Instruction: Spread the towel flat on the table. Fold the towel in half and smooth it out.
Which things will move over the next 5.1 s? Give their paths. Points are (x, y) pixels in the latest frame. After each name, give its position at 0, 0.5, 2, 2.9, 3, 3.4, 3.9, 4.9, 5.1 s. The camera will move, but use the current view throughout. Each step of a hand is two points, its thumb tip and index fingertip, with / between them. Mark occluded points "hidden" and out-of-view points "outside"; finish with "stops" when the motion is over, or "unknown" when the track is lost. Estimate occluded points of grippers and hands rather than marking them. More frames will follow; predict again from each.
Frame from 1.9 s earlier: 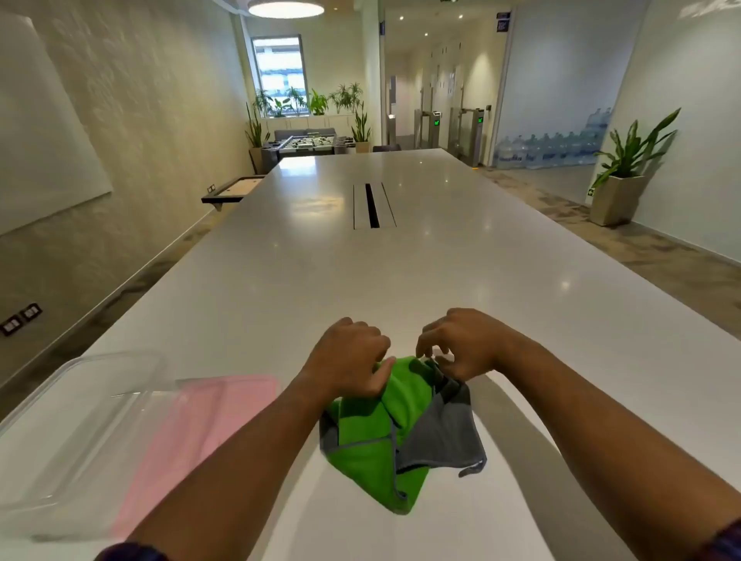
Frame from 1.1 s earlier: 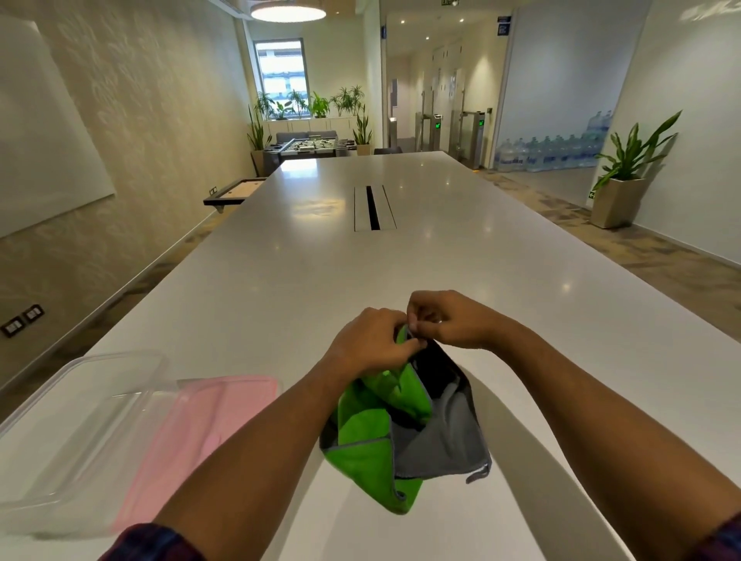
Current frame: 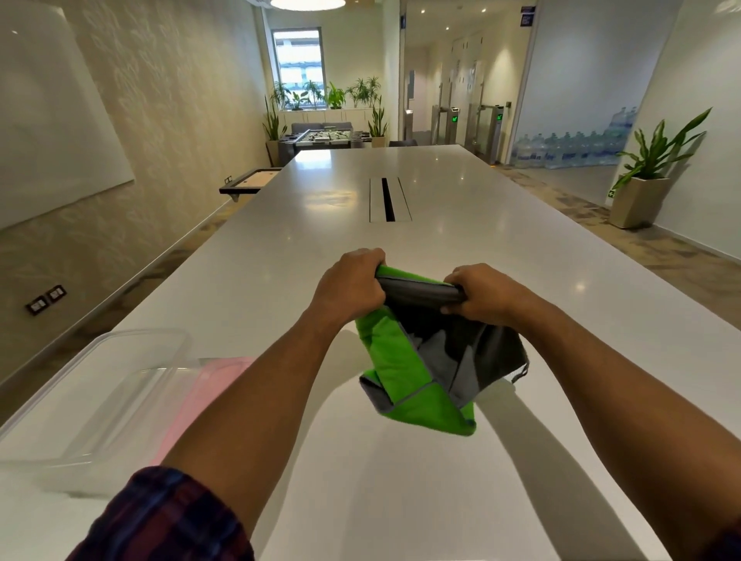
green and gray towel: (434, 353) (423, 316) (425, 389) (432, 382) stops
left hand: (370, 285)/(377, 277) (345, 255)/(345, 264) (326, 329)/(332, 316) (376, 346)/(353, 316) (379, 346)/(350, 316) (387, 355)/(349, 315) (380, 341)/(344, 311) (408, 356)/(389, 336) (414, 365)/(399, 361)
right hand: (443, 311)/(449, 302) (484, 258)/(488, 259) (502, 307)/(509, 312) (463, 339)/(474, 314) (465, 337)/(477, 311) (473, 338)/(476, 307) (484, 326)/(500, 305) (443, 344)/(445, 325) (434, 360)/(443, 354)

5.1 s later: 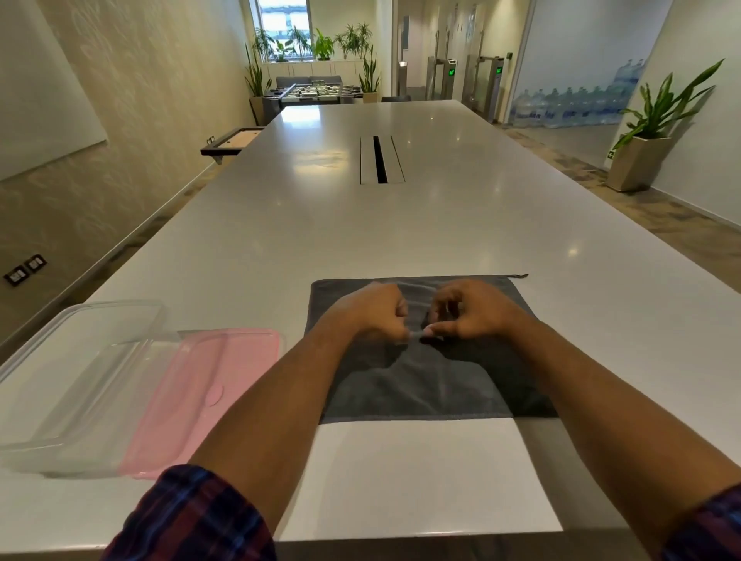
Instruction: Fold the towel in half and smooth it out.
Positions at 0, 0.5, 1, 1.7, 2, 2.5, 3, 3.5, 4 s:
green and gray towel: (428, 349) (420, 335) (420, 331) (419, 338) (421, 325) (419, 314) (419, 310) (413, 296) (413, 300)
left hand: (406, 335)/(390, 332) (409, 415)/(413, 394) (402, 410)/(409, 389) (392, 358)/(395, 350) (376, 323)/(385, 313) (348, 301)/(345, 302) (313, 282)/(326, 281) (306, 270)/(311, 264) (314, 272)/(309, 265)
right hand: (427, 330)/(437, 323) (428, 405)/(423, 385) (432, 405)/(412, 382) (429, 342)/(429, 348) (436, 331)/(433, 324) (476, 300)/(472, 299) (491, 276)/(501, 271) (502, 254)/(508, 260) (496, 274)/(496, 271)

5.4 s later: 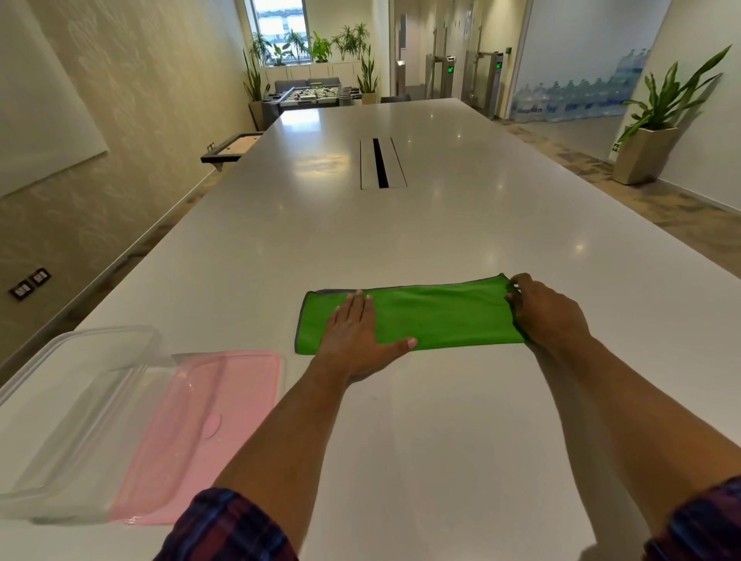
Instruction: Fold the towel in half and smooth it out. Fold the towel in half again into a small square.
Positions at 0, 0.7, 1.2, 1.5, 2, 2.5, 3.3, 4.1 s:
left hand: (412, 338)/(366, 294) (328, 305)/(316, 287) (307, 294)/(310, 292) (305, 288)/(306, 287) (312, 296)/(318, 291) (412, 316)/(409, 290) (359, 316)/(320, 292) (364, 308)/(347, 285)
right hand: (512, 294)/(519, 285) (450, 309)/(447, 293) (516, 290)/(518, 282) (519, 289)/(516, 287) (526, 289)/(528, 287) (408, 314)/(402, 286) (504, 312)/(534, 315) (471, 279)/(480, 252)

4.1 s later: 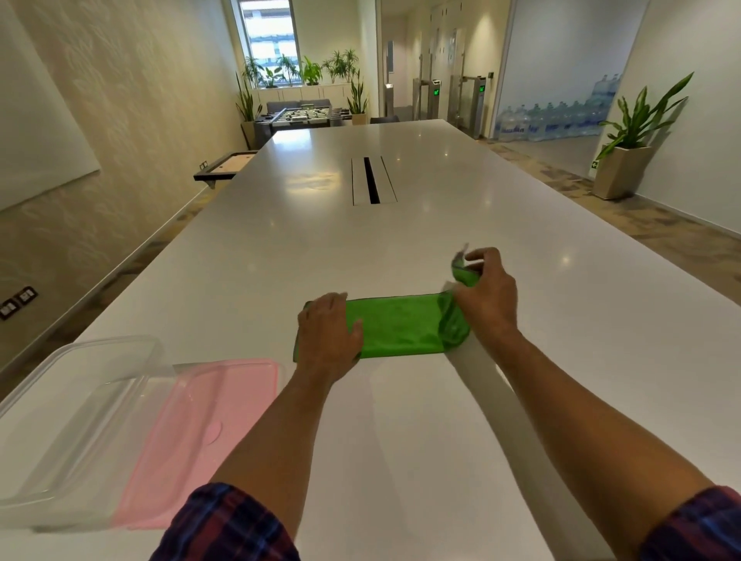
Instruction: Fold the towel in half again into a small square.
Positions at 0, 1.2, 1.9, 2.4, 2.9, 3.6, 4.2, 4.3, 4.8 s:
green and gray towel: (399, 322) (361, 316) (344, 320) (343, 321) (345, 326) (349, 328) stops
left hand: (358, 317)/(342, 295) (336, 306)/(330, 294) (305, 300)/(303, 293) (302, 302)/(300, 296) (295, 304)/(301, 300) (297, 301)/(297, 297) (295, 312)/(306, 305) (301, 310)/(305, 313) (305, 318)/(309, 313)
right hand: (458, 288)/(467, 262) (337, 342)/(329, 317) (339, 329)/(344, 329) (340, 342)/(342, 337) (387, 292)/(374, 281) (382, 300)/(386, 300) (388, 303)/(384, 301) (390, 305)/(384, 303) (388, 297)/(391, 296)

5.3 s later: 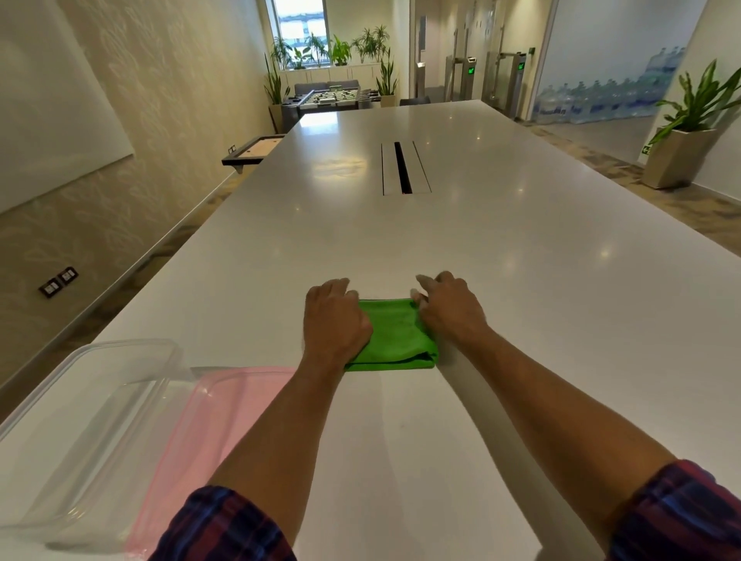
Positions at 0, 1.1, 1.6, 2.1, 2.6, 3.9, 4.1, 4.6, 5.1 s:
green and gray towel: (384, 334) (383, 334) (385, 334) (408, 330) (395, 332) (398, 329) (397, 330) (399, 313) (414, 328)
left hand: (353, 315)/(352, 302) (358, 318)/(332, 296) (338, 330)/(348, 319) (385, 329)/(396, 331) (373, 291)/(385, 319) (374, 319)/(370, 295) (376, 313)/(369, 292) (349, 311)/(351, 333) (400, 306)/(384, 292)
right hand: (421, 291)/(421, 279) (407, 331)/(415, 302) (416, 324)/(445, 332) (449, 311)/(466, 285) (393, 338)/(392, 307) (405, 375)/(385, 356) (392, 374)/(388, 341) (410, 338)/(405, 311) (428, 294)/(430, 324)

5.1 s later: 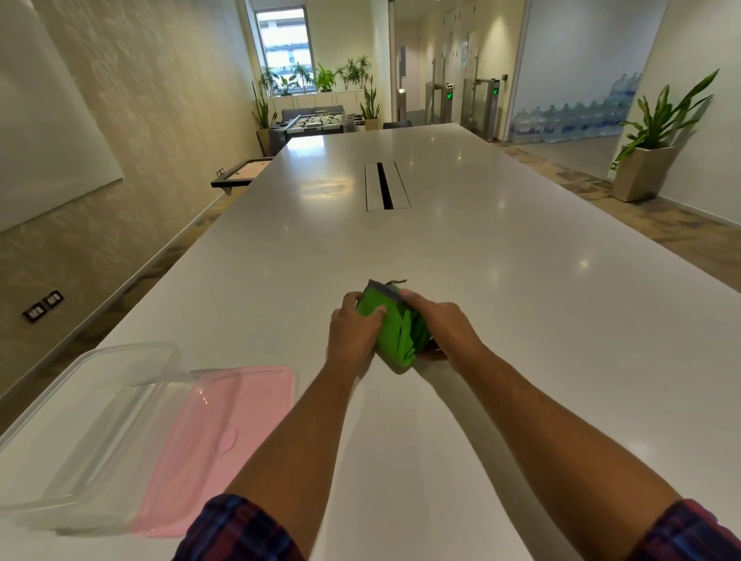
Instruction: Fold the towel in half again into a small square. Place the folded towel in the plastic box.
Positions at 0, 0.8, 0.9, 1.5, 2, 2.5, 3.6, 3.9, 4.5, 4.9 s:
green and gray towel: (394, 325) (406, 334) (406, 333) (407, 335) (398, 336) (367, 311) (89, 376) (88, 419) (116, 435) (109, 443)
left hand: (381, 306)/(366, 295) (377, 309)/(376, 316) (377, 309)/(375, 318) (379, 304)/(374, 316) (380, 313)/(365, 325) (360, 289)/(339, 293) (91, 361)/(71, 365) (74, 411)/(65, 403) (116, 441)/(91, 422) (107, 457)/(110, 394)
right hand: (404, 293)/(408, 321) (420, 319)/(435, 326) (420, 318)/(433, 322) (424, 346)/(427, 345) (395, 327)/(422, 330) (363, 290)/(387, 285) (118, 336)/(132, 339) (113, 375)/(126, 368) (120, 393)/(129, 373) (116, 420)/(119, 400)

